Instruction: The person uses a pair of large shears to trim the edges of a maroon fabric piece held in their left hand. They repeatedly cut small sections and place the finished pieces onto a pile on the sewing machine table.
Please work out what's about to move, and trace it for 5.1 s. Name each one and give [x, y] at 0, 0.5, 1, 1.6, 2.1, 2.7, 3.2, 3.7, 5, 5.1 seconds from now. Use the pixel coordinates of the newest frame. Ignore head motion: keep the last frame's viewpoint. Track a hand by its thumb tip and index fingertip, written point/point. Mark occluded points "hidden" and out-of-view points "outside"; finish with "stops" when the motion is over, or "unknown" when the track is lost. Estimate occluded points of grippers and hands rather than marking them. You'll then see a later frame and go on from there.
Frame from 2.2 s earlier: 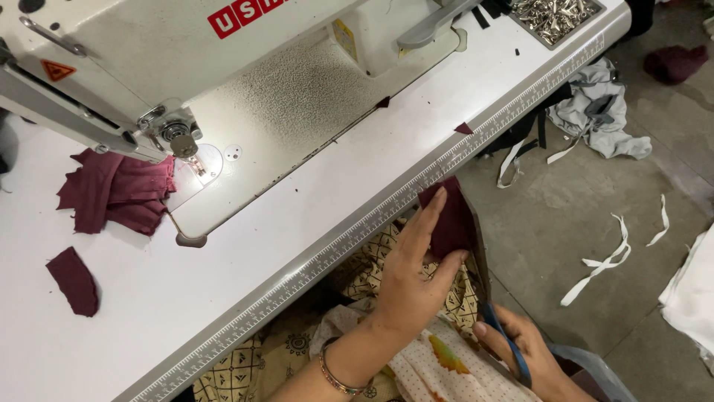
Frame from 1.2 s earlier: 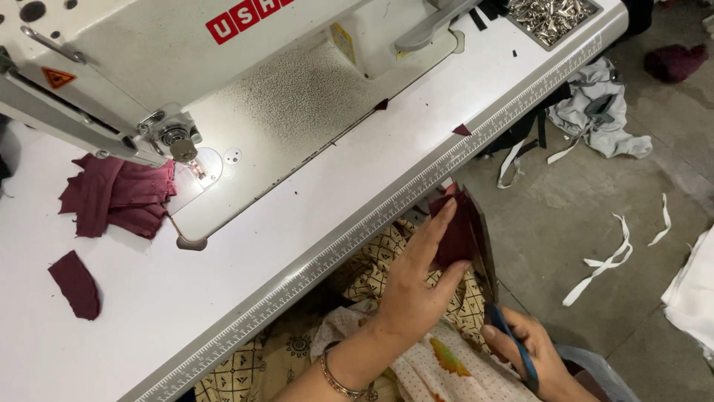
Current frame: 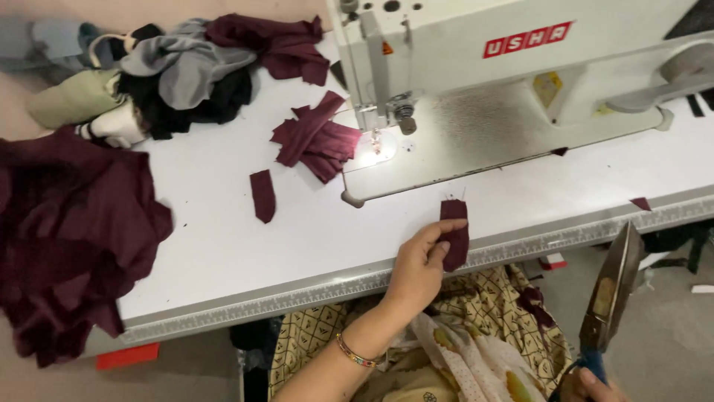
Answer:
large blue-handled shears: [600, 318] [589, 300] [591, 301] [573, 311] [558, 318] [561, 371] [579, 371] stops
maroon fabric piece: [455, 234] [275, 194] [281, 187] stops
maroon fabric piece: [309, 128] [309, 128] [321, 111] [320, 113] [389, 167] [597, 260] [597, 283] [597, 283] [613, 299] [616, 299]
left hand: [447, 244]/[463, 224] [275, 188]/[267, 172] [306, 130]/[290, 122] [304, 132]/[292, 121] [374, 167]/[376, 145] [576, 258]/[589, 232] [568, 279]/[590, 259] [569, 281]/[592, 259] [603, 297]/[595, 301] [607, 298]/[599, 301]
right hand: [586, 365]/[591, 384] [608, 329]/[611, 341] [608, 332]/[607, 338] unknown

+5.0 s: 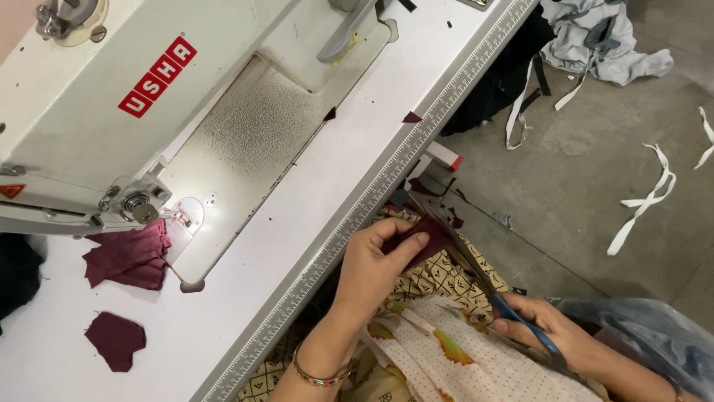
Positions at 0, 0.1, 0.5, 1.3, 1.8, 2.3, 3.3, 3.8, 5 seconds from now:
large blue-handled shears: [483, 284] [483, 284] [488, 287] [473, 285] [487, 262] [494, 244] [470, 294] [470, 285] [476, 278]
maroon fabric piece: [424, 239] [425, 239] [429, 239] [362, 258] [347, 291] [326, 285] [340, 240] [348, 241] [373, 245]
left hand: [423, 239]/[424, 242] [424, 239]/[425, 241] [426, 237]/[429, 239] [364, 262]/[357, 231] [348, 301]/[330, 260] [327, 292]/[335, 276] [369, 266]/[325, 214] [375, 268]/[337, 218] [405, 279]/[353, 221]
right hand: [495, 325]/[499, 330] [495, 324]/[500, 330] [497, 323]/[512, 336] [496, 304]/[516, 319] [498, 271]/[507, 285] [498, 282]/[516, 302] [476, 336]/[483, 331] [472, 320]/[471, 301] [475, 314]/[471, 304]

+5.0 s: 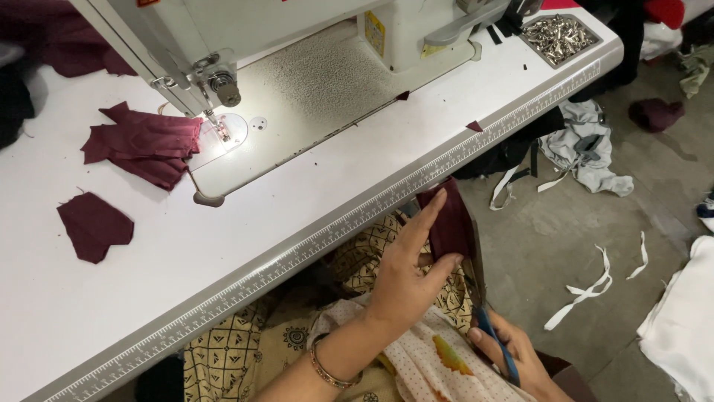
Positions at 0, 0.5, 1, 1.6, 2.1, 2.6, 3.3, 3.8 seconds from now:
large blue-handled shears: [480, 296] [483, 296] [484, 297] [486, 300] [483, 303] [484, 306] [547, 244] [557, 219]
maroon fabric piece: [448, 220] [456, 229] [457, 232] [444, 231] [445, 244] [444, 242] [459, 272] [447, 279]
left hand: [462, 261]/[444, 192] [467, 268]/[452, 199] [467, 271]/[454, 203] [446, 226]/[451, 224] [449, 240]/[446, 248] [449, 241]/[445, 247] [464, 276]/[460, 269] [453, 287]/[448, 279]
right hand: [472, 326]/[465, 319] [474, 327]/[467, 320] [475, 328]/[473, 335] [486, 337]/[475, 329] [482, 335]/[485, 348] [479, 336]/[478, 344] [494, 301]/[501, 290] [487, 281]/[507, 273]

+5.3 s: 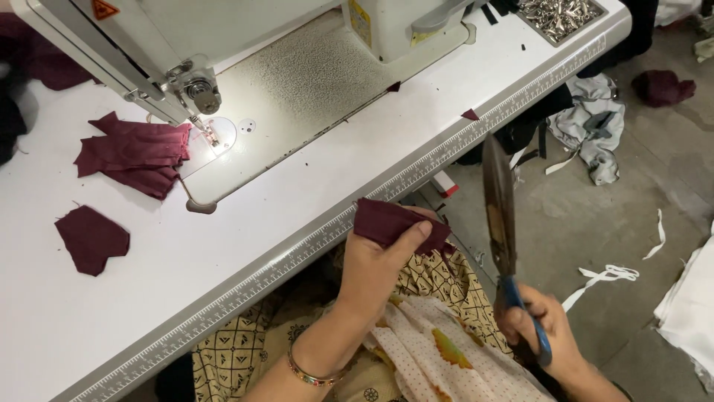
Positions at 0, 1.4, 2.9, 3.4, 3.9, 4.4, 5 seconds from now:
large blue-handled shears: [505, 257] [476, 289] [478, 293] [472, 290] [474, 291] [477, 293] [481, 292]
maroon fabric piece: [398, 226] [409, 224] [403, 198] [423, 209] [428, 213] [433, 216] [448, 224]
left hand: [426, 227]/[428, 221] [433, 223]/[431, 232] [430, 224]/[419, 193] [446, 242]/[424, 177] [449, 245]/[427, 180] [451, 246]/[421, 175] [466, 260]/[443, 181]
right hand: [513, 311]/[507, 320] [478, 328]/[476, 330] [482, 333]/[474, 324] [474, 330]/[475, 331] [472, 325]/[475, 334] [474, 328]/[478, 340] [476, 324]/[478, 330]

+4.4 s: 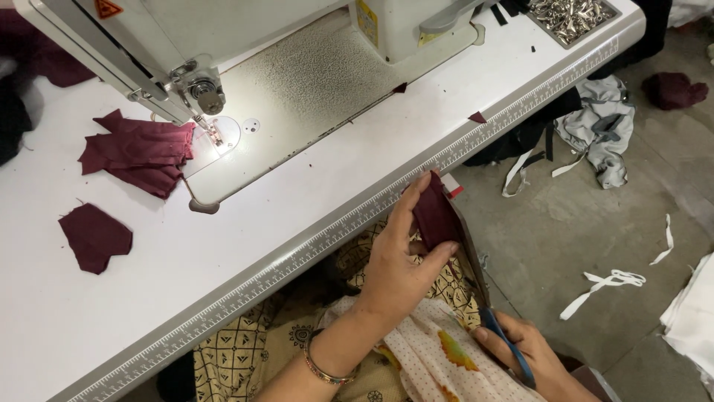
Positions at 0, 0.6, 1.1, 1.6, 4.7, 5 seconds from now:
large blue-handled shears: [481, 293] [485, 292] [485, 292] [485, 291] [488, 251] [482, 281]
maroon fabric piece: [437, 216] [452, 224] [456, 227] [454, 230] [112, 231] [112, 231]
maroon fabric strip: [133, 152] [133, 152] [133, 152] [133, 152] [282, 200] [365, 190]
left hand: [455, 247]/[426, 175] [470, 261]/[447, 180] [471, 264]/[453, 186] [470, 266]/[453, 192] [265, 199]/[236, 164] [356, 191]/[356, 188]
right hand: [478, 328]/[481, 340] [479, 324]/[482, 330] [480, 325]/[482, 331] [479, 322]/[480, 332] [487, 295]/[488, 300] [483, 318]/[478, 305]

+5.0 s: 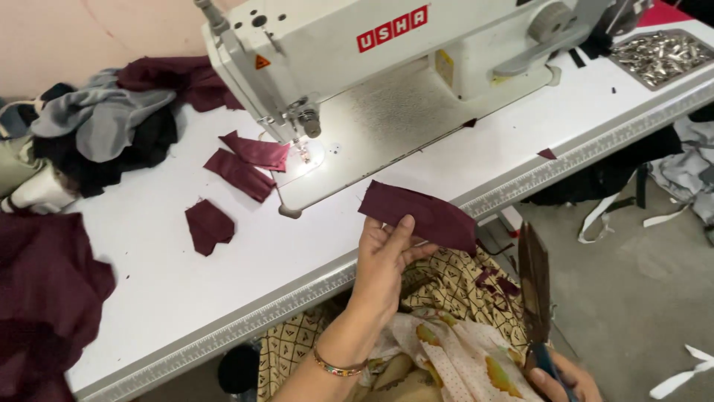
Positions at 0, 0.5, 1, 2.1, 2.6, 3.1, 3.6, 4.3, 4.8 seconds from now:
large blue-handled shears: [538, 324] [518, 326] [521, 331] [521, 326] [523, 331] [530, 328] [553, 323] [643, 295] [626, 293]
maroon fabric strip: [419, 217] [471, 198] [489, 226] [503, 241] [496, 236] [517, 247] [519, 249] [543, 308] [545, 307]
left hand: [411, 217]/[411, 214] [469, 206]/[471, 202] [485, 232]/[496, 229] [501, 242]/[507, 229] [489, 242]/[481, 286] [506, 250]/[518, 251] [510, 256]/[517, 270] [544, 322]/[539, 309] [517, 297]/[518, 287]
right hand: [536, 364]/[531, 349] [523, 373]/[519, 362] [523, 364]/[521, 374] [516, 357]/[520, 373] [518, 366]/[523, 382] [523, 360]/[520, 370] [538, 355]/[533, 355] [574, 342]/[584, 329] [557, 336]/[576, 334]

